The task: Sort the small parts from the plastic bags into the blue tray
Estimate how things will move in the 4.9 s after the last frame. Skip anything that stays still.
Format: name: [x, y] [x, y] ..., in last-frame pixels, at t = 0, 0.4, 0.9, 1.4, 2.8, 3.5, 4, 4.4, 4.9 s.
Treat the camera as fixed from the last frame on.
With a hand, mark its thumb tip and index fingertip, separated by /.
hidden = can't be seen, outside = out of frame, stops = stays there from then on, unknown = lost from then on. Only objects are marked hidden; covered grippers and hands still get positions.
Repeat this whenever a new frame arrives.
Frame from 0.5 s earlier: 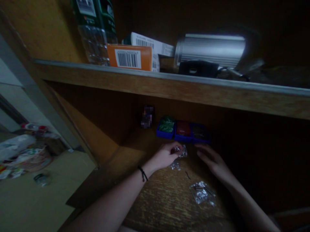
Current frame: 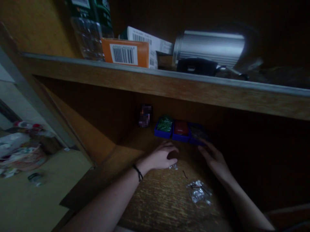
small clear parts bag: [172, 156] [173, 158] [179, 159] [183, 163] [181, 156] hidden hidden hidden hidden
small clear parts bag: [198, 191] [198, 191] [198, 191] [198, 191] [198, 191] [198, 191] [192, 180] [180, 156] [183, 162]
left hand: [177, 161]/[181, 153] [176, 162]/[176, 159] [182, 155]/[180, 157] [184, 156]/[183, 163] [179, 154]/[178, 151] [195, 189]/[204, 186] [190, 180]/[198, 184] [181, 158]/[187, 157] [184, 156]/[184, 156]
right hand: [200, 148]/[197, 143] [199, 148]/[201, 152] [189, 161]/[182, 157] [189, 164]/[186, 169] [188, 163]/[182, 162] [203, 148]/[200, 145] [201, 149]/[198, 148] [194, 157]/[191, 155] [189, 160]/[184, 161]

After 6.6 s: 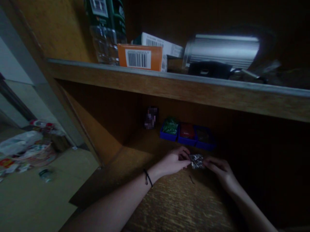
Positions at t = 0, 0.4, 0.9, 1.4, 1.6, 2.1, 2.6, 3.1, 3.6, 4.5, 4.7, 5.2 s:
blue plastic tray: [170, 131] [170, 131] [170, 131] [168, 137] [164, 142] [153, 173] [154, 172] [172, 171] [174, 168] [175, 169] [166, 165] [155, 164]
blue plastic tray: [205, 137] [205, 137] [205, 137] [212, 147] [222, 159] [236, 190] [249, 195] [215, 176] [217, 170] [228, 170] [237, 172] [235, 171]
small clear parts bag: [197, 161] [205, 146] hidden hidden hidden hidden hidden hidden hidden hidden hidden hidden
left hand: [190, 163]/[191, 157] [183, 158]/[186, 158] [160, 136]/[162, 132] [158, 140]/[161, 138] [153, 149]/[157, 148] [151, 199]/[141, 160] [140, 204]/[148, 146] [163, 192]/[166, 143] [168, 186]/[182, 143] [175, 185]/[191, 147] [163, 179]/[182, 146] [151, 176]/[175, 148]
right hand: [203, 162]/[203, 169] [211, 151]/[208, 153] [214, 150]/[214, 144] [222, 156]/[217, 153] [233, 169]/[225, 168] [244, 200]/[243, 206] [269, 206]/[261, 208] [220, 182]/[217, 175] [213, 179]/[212, 173] [220, 178]/[218, 176] [228, 181]/[228, 180] [231, 187]/[229, 185]

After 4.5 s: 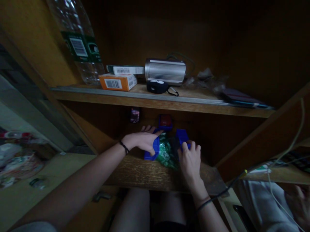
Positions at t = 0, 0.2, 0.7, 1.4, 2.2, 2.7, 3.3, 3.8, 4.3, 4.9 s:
blue plastic tray: [153, 148] [146, 146] [138, 147] [126, 140] [146, 120] [150, 121] [154, 122] stops
blue plastic tray: [183, 142] [188, 142] [188, 141] [204, 139] [186, 124] [183, 125] [180, 124] [177, 123] stops
left hand: [153, 157]/[164, 132] [145, 155]/[158, 133] [137, 155]/[153, 135] [121, 150]/[137, 130] [147, 131]/[145, 113] unknown
right hand: [181, 148]/[181, 147] [186, 149]/[187, 148] [187, 152]/[187, 151] [204, 151]/[205, 153] [195, 128]/[194, 128] [190, 128]/[190, 129] [182, 128]/[185, 126] [180, 130]/[183, 123] [178, 131]/[181, 125] [190, 125]/[191, 124]

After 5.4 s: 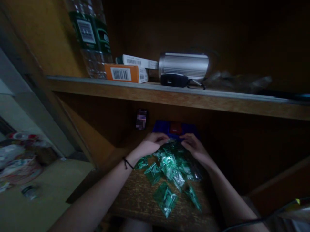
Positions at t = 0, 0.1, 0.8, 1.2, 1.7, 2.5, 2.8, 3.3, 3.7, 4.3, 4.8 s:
small clear parts bag: [174, 139] [176, 141] [193, 134] hidden hidden hidden hidden hidden hidden hidden hidden
small green parts bag: hidden hidden hidden [162, 146] [160, 145] [159, 126] [161, 128] stops
small green parts bag: hidden hidden hidden hidden hidden hidden hidden [164, 146] [161, 140] stops
left hand: [167, 140]/[168, 142] [173, 141]/[173, 142] [164, 145]/[166, 141] [163, 146]/[166, 142] [155, 141]/[159, 144] [155, 128]/[156, 127] [159, 135]/[163, 132] [167, 150]/[170, 144] [163, 142]/[166, 140] stops
right hand: [184, 142]/[184, 138] [180, 144]/[181, 140] [198, 136]/[198, 136] [188, 147]/[184, 145] [197, 143]/[195, 138] [202, 143]/[199, 139] [198, 148]/[194, 147] [194, 152]/[191, 152] [198, 154]/[193, 153] [197, 148]/[196, 151] [198, 143]/[197, 143]

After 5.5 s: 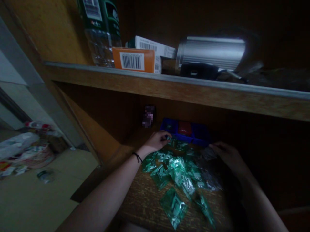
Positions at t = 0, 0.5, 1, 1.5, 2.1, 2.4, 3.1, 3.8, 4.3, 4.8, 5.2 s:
small green parts bag: [170, 140] [169, 134] [169, 128] [168, 128] [168, 128] [168, 128] [168, 128] [168, 128] [168, 128] [168, 128] hidden
small clear parts bag: [208, 153] [209, 147] [205, 145] [204, 137] hidden hidden hidden hidden hidden hidden hidden
small green parts bag: hidden hidden hidden hidden hidden hidden hidden hidden [167, 155] [167, 149] [167, 137]
small clear parts bag: hidden hidden hidden hidden hidden hidden hidden hidden [195, 154] [200, 145] [200, 144]
left hand: [169, 141]/[172, 139] [167, 135]/[169, 133] [168, 134]/[170, 126] [165, 138]/[168, 132] [165, 136]/[168, 132] [163, 133]/[166, 132] [164, 133]/[166, 129] [172, 145]/[171, 143] [172, 150]/[170, 151] [170, 150]/[170, 148] [168, 137]/[168, 137]
right hand: [210, 145]/[209, 148] [213, 145]/[212, 143] [209, 144]/[208, 141] [211, 142]/[209, 136] [206, 145]/[205, 140] [206, 144]/[205, 139] [208, 145]/[207, 138] [198, 151]/[193, 148] [199, 151]/[195, 152] [206, 145]/[203, 141] [207, 146]/[205, 146]

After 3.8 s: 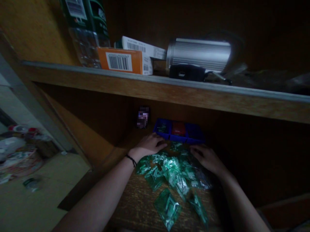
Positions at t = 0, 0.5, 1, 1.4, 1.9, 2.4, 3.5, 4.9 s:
small green parts bag: hidden [162, 156] [162, 150] [162, 138] [161, 131] [163, 128] [163, 128] hidden
small clear parts bag: hidden [190, 153] [194, 145] [194, 143] [198, 139] hidden hidden hidden
small green parts bag: hidden hidden hidden hidden hidden hidden [171, 148] [166, 137]
left hand: [167, 146]/[166, 144] [166, 150]/[165, 152] [165, 150]/[164, 149] [163, 138]/[162, 138] [161, 136]/[163, 133] [163, 139]/[166, 131] [169, 147]/[170, 144] [163, 138]/[165, 133]
right hand: [192, 150]/[188, 148] [193, 150]/[189, 152] [200, 144]/[197, 141] [201, 145]/[199, 145] [204, 147]/[200, 144] [199, 159]/[196, 157] [196, 148]/[193, 145] [204, 146]/[202, 145]

